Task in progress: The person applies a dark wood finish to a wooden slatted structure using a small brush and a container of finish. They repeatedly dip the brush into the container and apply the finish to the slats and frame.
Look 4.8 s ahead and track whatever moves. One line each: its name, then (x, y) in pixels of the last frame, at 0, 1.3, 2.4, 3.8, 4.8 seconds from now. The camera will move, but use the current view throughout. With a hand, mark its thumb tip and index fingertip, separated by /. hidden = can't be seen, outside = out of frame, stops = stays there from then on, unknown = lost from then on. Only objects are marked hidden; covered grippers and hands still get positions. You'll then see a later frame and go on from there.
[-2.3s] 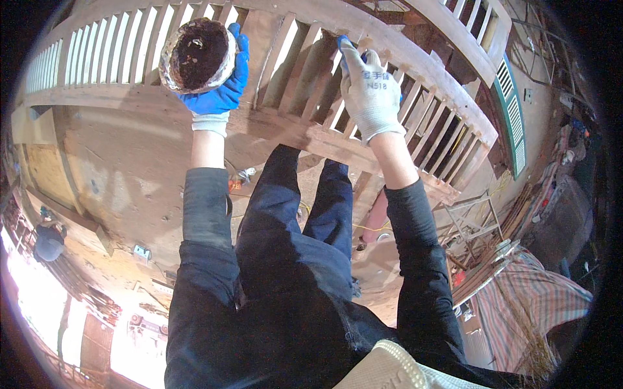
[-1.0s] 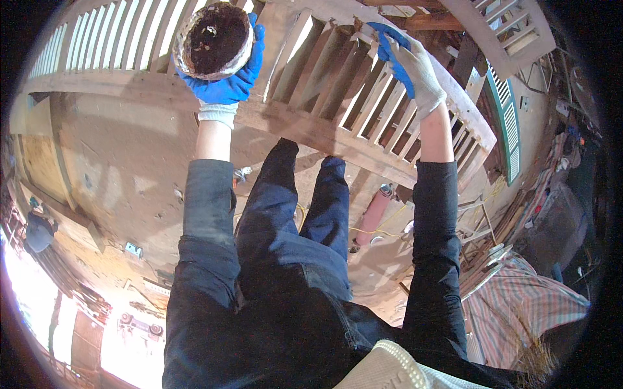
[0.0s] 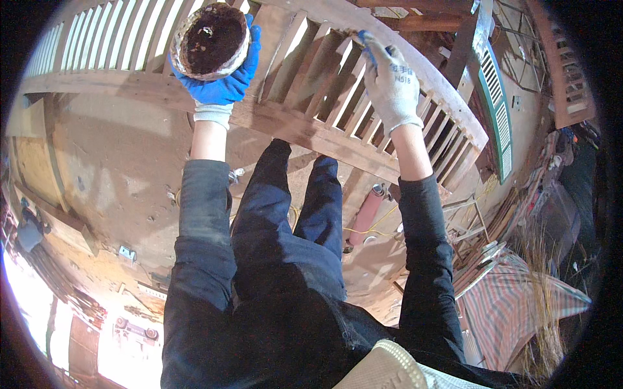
round container of dark wood finish: (210, 42) (214, 42) (221, 41) (224, 38) (194, 33)
small blue-handled putty knife: (358, 40) (327, 24) hidden hidden (365, 181)
left hand: (182, 48)/(229, 19) (185, 49)/(227, 19) (186, 48)/(231, 19) (185, 47)/(231, 16) (170, 38)/(230, 4)
right hand: (367, 61)/(364, 35) (341, 51)/(333, 26) (318, 51)/(309, 26) (318, 39)/(311, 14) (377, 183)/(360, 174)

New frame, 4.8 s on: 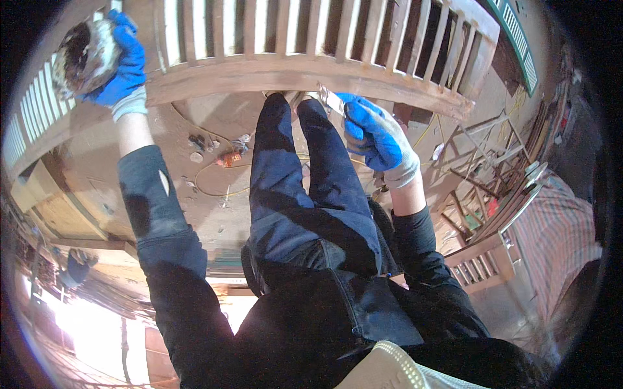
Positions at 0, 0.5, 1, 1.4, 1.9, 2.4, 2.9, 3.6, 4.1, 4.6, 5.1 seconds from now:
small blue-handled putty knife: (340, 107) (351, 84) (357, 77) (350, 74) (341, 72) (336, 61) (349, 62) (311, 59) hidden hidden hidden
left hand: (71, 76)/(101, 15) (64, 82)/(96, 15) (66, 78)/(97, 17) (66, 77)/(103, 13) (66, 79)/(101, 16) (66, 80)/(99, 13) (66, 82)/(102, 16) (69, 70)/(98, 12) (70, 67)/(95, 15) (71, 63)/(95, 10) (68, 79)/(101, 14)
right hand: (355, 105)/(331, 100) (367, 82)/(345, 76) (365, 87)/(364, 69) (353, 99)/(348, 68) (350, 111)/(344, 80) (345, 102)/(341, 72) (354, 100)/(352, 70) (330, 97)/(318, 66) (329, 102)/(319, 77) (319, 97)/(309, 61) (325, 104)/(316, 64)

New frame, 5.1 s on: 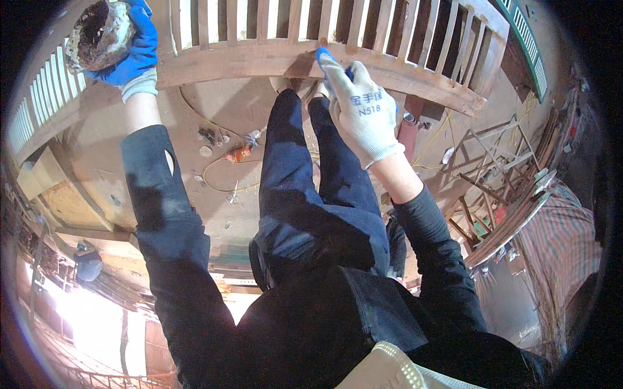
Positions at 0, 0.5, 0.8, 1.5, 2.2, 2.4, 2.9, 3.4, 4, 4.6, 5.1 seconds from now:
round container of dark wood finish: (99, 37) (100, 35) (100, 34) (101, 34) (99, 36) (101, 33) (102, 32) (127, 31) (178, 225) (232, 274) (246, 248)
small blue-handled putty knife: hidden hidden hidden hidden hidden hidden (357, 85) (352, 103) (353, 307) hidden hidden
right hand: (337, 90)/(329, 49) (339, 92)/(333, 59) (338, 87)/(329, 54) (327, 101)/(317, 66) (338, 93)/(332, 51) (335, 94)/(326, 60) (369, 89)/(349, 79) (349, 98)/(340, 82) (347, 298)/(317, 307) (287, 226)/(259, 219) (283, 177)/(243, 186)

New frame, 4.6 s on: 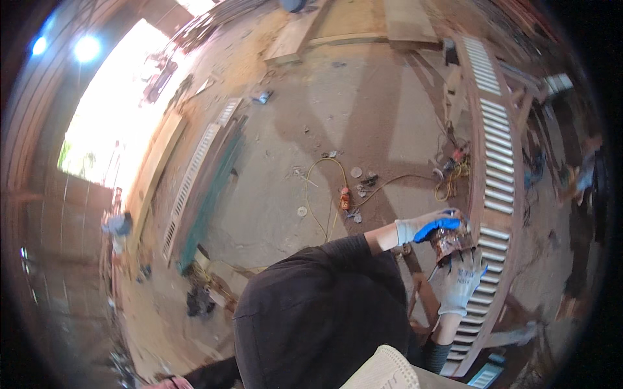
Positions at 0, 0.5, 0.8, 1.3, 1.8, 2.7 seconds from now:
round container of dark wood finish: (452, 239) (442, 243) (445, 242) (449, 247) (448, 244) (439, 217)
small blue-handled putty knife: hidden hidden hidden hidden (454, 277) (474, 241)
left hand: (455, 224)/(464, 225) (448, 224)/(454, 224) (454, 228)/(459, 228) (458, 232)/(463, 235) (459, 228)/(461, 229) (437, 217)/(449, 219)
right hand: (448, 264)/(455, 254) (453, 263)/(459, 250) (448, 267)/(457, 256) (455, 265)/(463, 256) (453, 263)/(454, 257) (480, 247)/(477, 238)

